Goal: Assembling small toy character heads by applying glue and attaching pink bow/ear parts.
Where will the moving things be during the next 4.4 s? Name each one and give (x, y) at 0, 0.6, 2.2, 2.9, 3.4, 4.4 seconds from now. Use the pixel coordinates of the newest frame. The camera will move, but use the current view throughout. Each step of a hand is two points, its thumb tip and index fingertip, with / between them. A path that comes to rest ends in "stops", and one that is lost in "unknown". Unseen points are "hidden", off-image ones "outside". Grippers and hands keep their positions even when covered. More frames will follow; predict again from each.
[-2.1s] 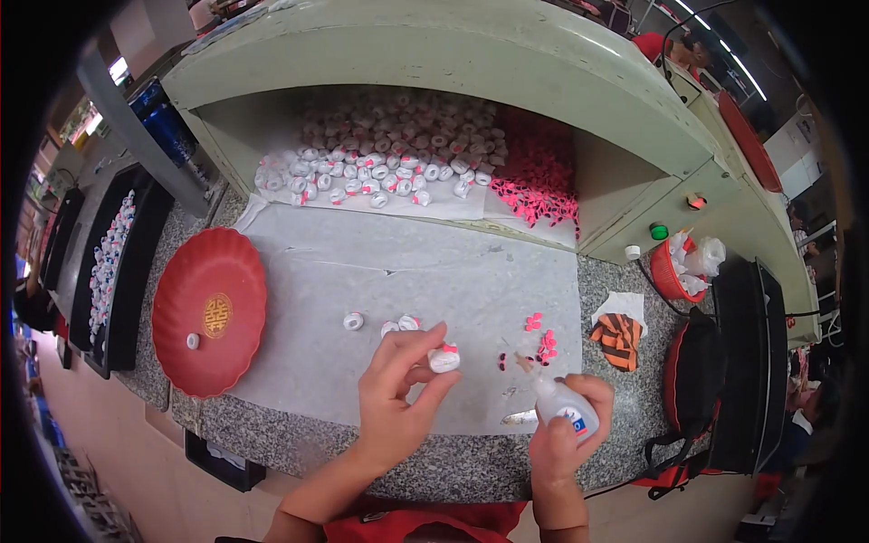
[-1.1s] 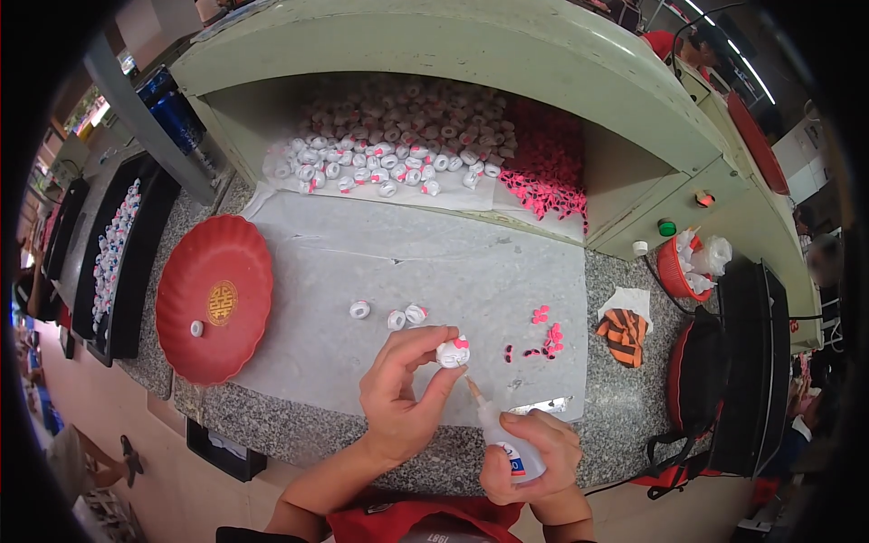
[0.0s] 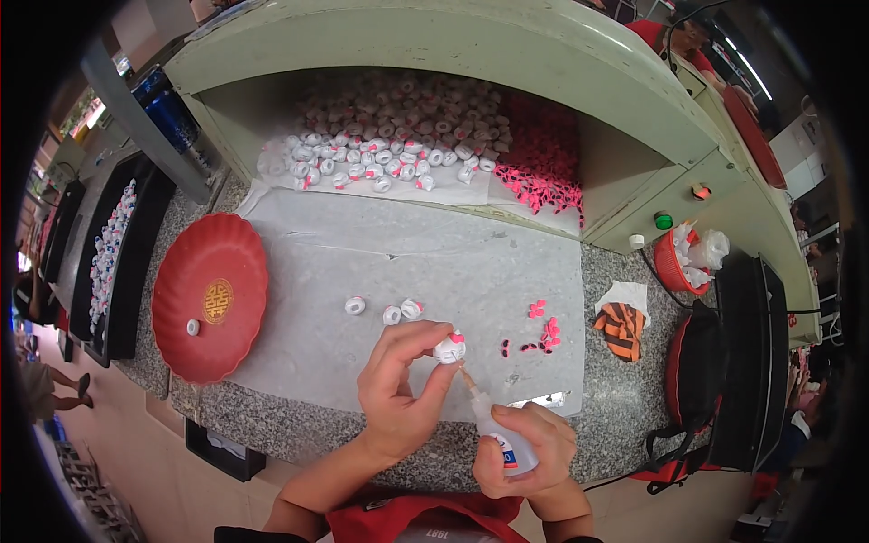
clear glue bottle: (505, 441) (499, 446) hidden (521, 436) (551, 403) (540, 383)
white toy head with pink bow: (449, 349) (451, 348) (450, 347) (449, 345) (446, 345) (470, 345)
small pink and black toy part: (505, 348) (505, 348) (505, 348) (505, 348) (505, 348) (491, 368)
left hand: (449, 364)/(443, 330) (450, 365)/(444, 332) (453, 364)/(441, 324) (450, 362)/(441, 323) (451, 366)/(444, 325) (465, 362)/(467, 325)

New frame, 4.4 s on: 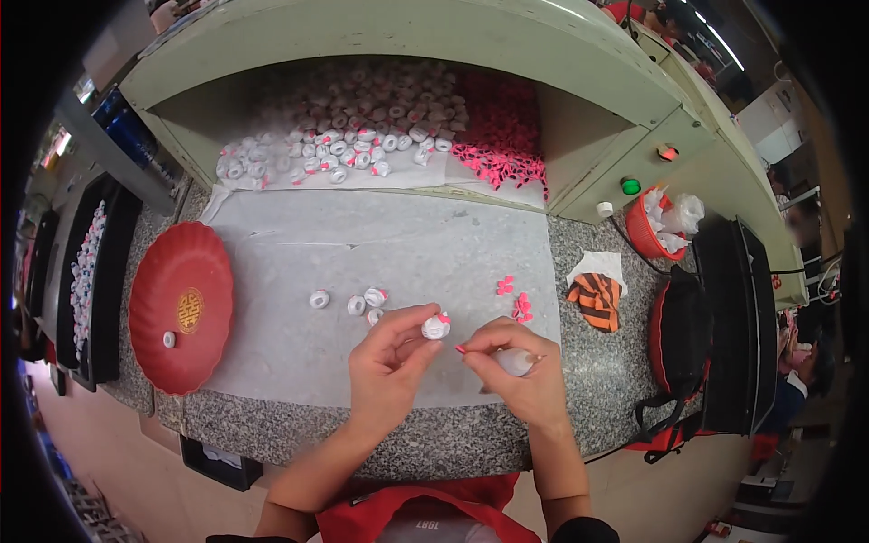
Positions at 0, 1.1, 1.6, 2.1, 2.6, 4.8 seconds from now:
clear glue bottle: (513, 361) (510, 363) (509, 363) (516, 357) (510, 351) (517, 400)
white toy head with pink bow: (436, 327) (457, 343) (451, 338) (469, 355) (465, 352) (160, 328)
left hand: (434, 345)/(431, 307) (446, 356)/(453, 329) (440, 351)/(443, 317) (453, 372)/(452, 337) (452, 363)/(453, 334) unknown
right hand: (470, 354)/(476, 343) (464, 358)/(468, 340) (464, 355)/(470, 335) (469, 365)/(477, 342) (466, 358)/(469, 341) (502, 392)/(511, 367)

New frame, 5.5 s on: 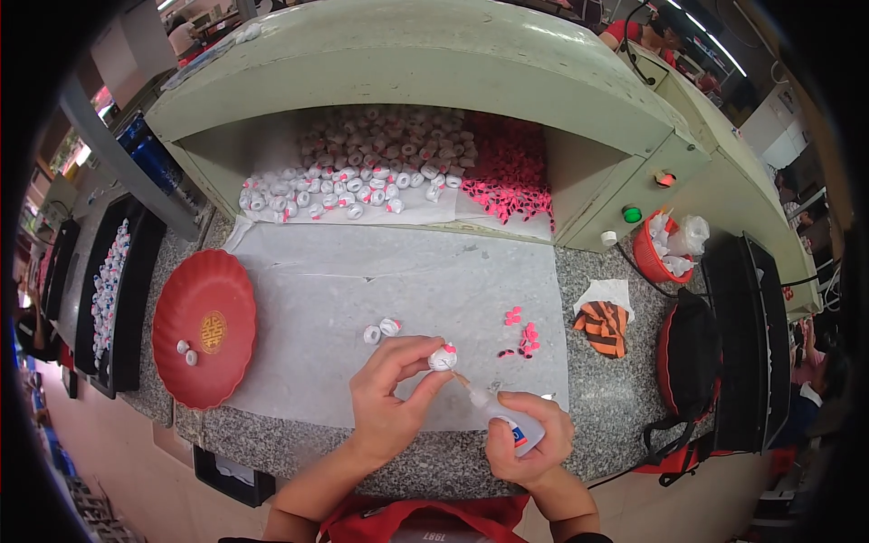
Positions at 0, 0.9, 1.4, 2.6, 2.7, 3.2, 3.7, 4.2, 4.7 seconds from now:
clear glue bottle: (513, 424) (514, 426) (520, 428) (525, 427) (525, 426) (522, 426) (518, 426) (543, 354) (520, 358)
small pink and black toy part: (506, 353) (506, 353) (506, 353) (506, 353) (506, 353) (506, 353) (506, 353) (506, 353) (483, 357)
right hand: (491, 418)/(507, 394) (499, 418)/(507, 397) (499, 418)/(512, 397) (509, 418)/(517, 397) (510, 417)/(517, 396) (506, 420)/(513, 396) (507, 413)/(514, 390) (527, 358)/(535, 348) (507, 360)/(512, 344)

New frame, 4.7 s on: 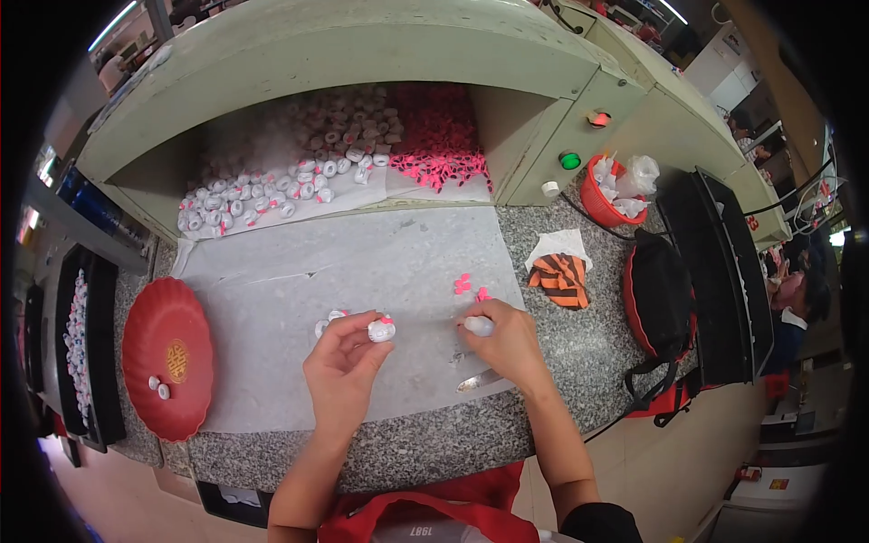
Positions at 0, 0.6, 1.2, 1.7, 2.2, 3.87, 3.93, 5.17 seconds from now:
clear glue bottle: (478, 326) (453, 343) (466, 343) (463, 350) (464, 350) (457, 330) (457, 332) (473, 395)
white toy head with pink bow: (382, 330) (400, 331) (413, 341) (410, 342) (413, 341) (184, 401) stops
white toy head with pink bow: (322, 329) (322, 329) (322, 329) (322, 329) (322, 329) (379, 330) (383, 340) (384, 338)
small pink and black toy part: (429, 332) (398, 344) (416, 347) (411, 342) (406, 338) (187, 403) stops
left hand: (386, 344)/(373, 315) (397, 348)/(388, 321) (407, 361)/(406, 329) (401, 353)/(403, 325) (398, 349)/(394, 321) (359, 334)/(379, 311) (361, 343)/(383, 316) unknown
right hand: (465, 330)/(467, 314) (413, 351)/(414, 341) (425, 348)/(431, 338) (421, 353)/(422, 340) (419, 357)/(420, 330) (445, 345)/(456, 307) (452, 342)/(461, 307) (454, 392)/(461, 366)

